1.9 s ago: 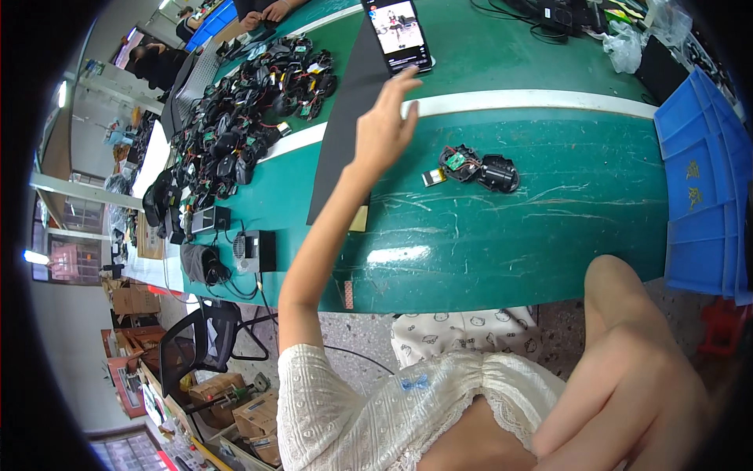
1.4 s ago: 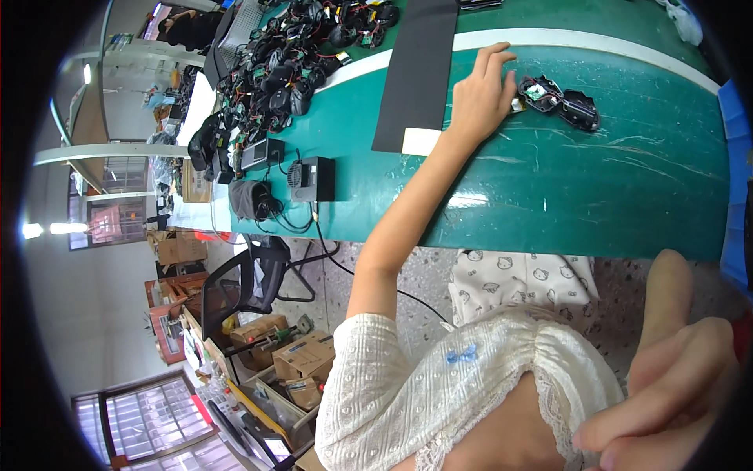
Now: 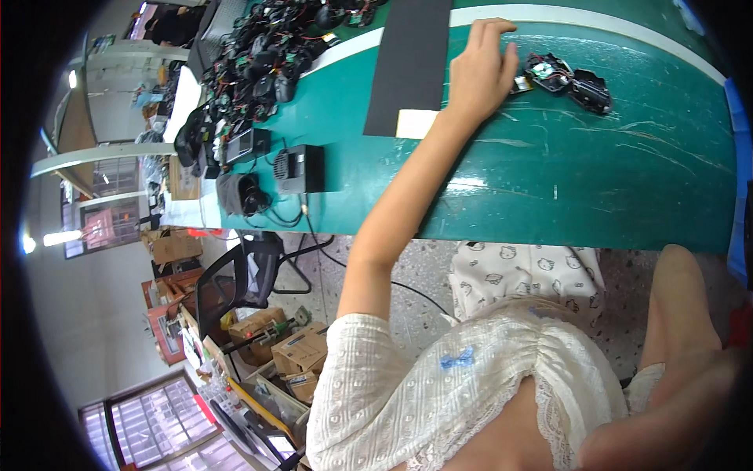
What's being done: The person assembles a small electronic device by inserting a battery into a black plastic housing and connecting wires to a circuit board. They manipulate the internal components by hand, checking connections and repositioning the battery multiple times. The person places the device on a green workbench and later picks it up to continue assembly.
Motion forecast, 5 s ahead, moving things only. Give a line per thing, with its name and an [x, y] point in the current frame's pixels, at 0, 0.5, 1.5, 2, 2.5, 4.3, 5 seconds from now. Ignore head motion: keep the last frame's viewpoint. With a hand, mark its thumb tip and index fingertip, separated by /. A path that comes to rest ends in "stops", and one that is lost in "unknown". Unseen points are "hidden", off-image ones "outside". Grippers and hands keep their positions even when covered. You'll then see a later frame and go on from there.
left hand: [515, 48]/[509, 31] [532, 63]/[526, 43] [533, 64]/[525, 40] [531, 61]/[521, 39] [531, 63]/[524, 40] [523, 56]/[518, 33] [530, 61]/[519, 39]

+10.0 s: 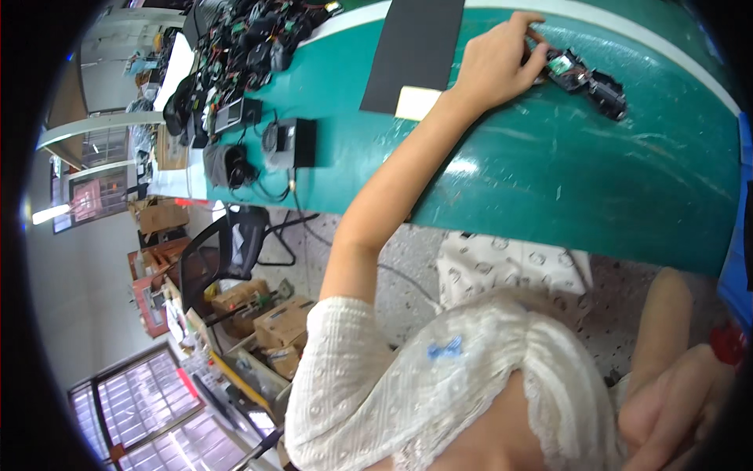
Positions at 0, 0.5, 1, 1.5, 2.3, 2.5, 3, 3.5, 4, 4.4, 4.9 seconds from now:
left hand: [544, 52]/[535, 24] [543, 50]/[538, 22] [540, 52]/[531, 24] [544, 48]/[538, 22] [548, 52]/[539, 25] [544, 51]/[536, 24] [547, 55]/[538, 27] [549, 51]/[540, 24] [549, 52]/[539, 23] [544, 47]/[534, 18] [540, 36]/[529, 13]

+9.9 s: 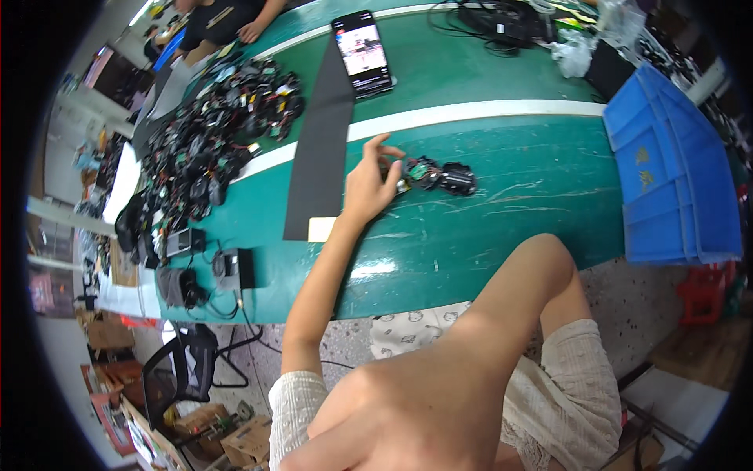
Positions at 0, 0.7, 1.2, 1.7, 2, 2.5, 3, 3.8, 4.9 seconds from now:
small silver battery with yellow tape: [401, 186] [401, 186] [401, 186] [396, 195] [392, 201] [390, 197] [387, 192] [383, 174] [441, 207]
left hand: [398, 164]/[385, 137] [420, 201]/[404, 151] [422, 201]/[413, 161] [409, 187]/[409, 173] [402, 186]/[402, 169] [399, 188]/[402, 175] [396, 199]/[402, 172] [381, 183]/[380, 167] [432, 222]/[424, 165]
right hand: outside [438, 181]/[441, 160] [437, 200]/[440, 181] [438, 194]/[439, 176] [444, 196]/[444, 171] [461, 180]/[458, 156] [460, 182]/[463, 156] [461, 170]/[466, 151] [436, 216]/[435, 219]

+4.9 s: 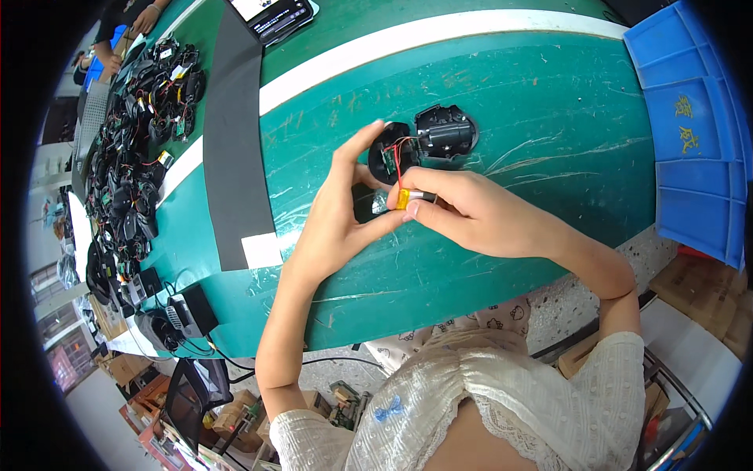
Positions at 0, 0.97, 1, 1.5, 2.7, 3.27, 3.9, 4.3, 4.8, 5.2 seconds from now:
black plastic housing with green circuit board: [394, 151] [388, 161] [388, 161] [390, 169] [388, 169] [381, 165] [374, 157] [378, 158] [376, 162] [366, 152]
black plastic housing cover: [446, 132] [446, 132] [446, 132] [446, 132] [446, 132] [446, 132] [446, 132] [429, 173] [422, 199] [419, 187]
small silver battery with yellow tape: [414, 199] [418, 148] [417, 151] [406, 150] [403, 144] [404, 159] [377, 202] [382, 183] [383, 183] [374, 189]
left hand: [404, 212]/[377, 129] [395, 198]/[384, 141] [395, 198]/[384, 141] [400, 194]/[389, 146] [390, 183]/[383, 134] [372, 167]/[369, 144] [361, 163]/[350, 150] [368, 168]/[353, 153] [371, 171]/[350, 157] [354, 162]/[341, 151]
right hand: [409, 212]/[409, 210] [430, 158]/[409, 131] [428, 161]/[408, 137] [411, 165]/[417, 145] [422, 153]/[427, 140] [414, 178]/[416, 144] [401, 219]/[409, 203] [401, 166]/[417, 146] [399, 177]/[407, 172] [400, 177]/[409, 151]

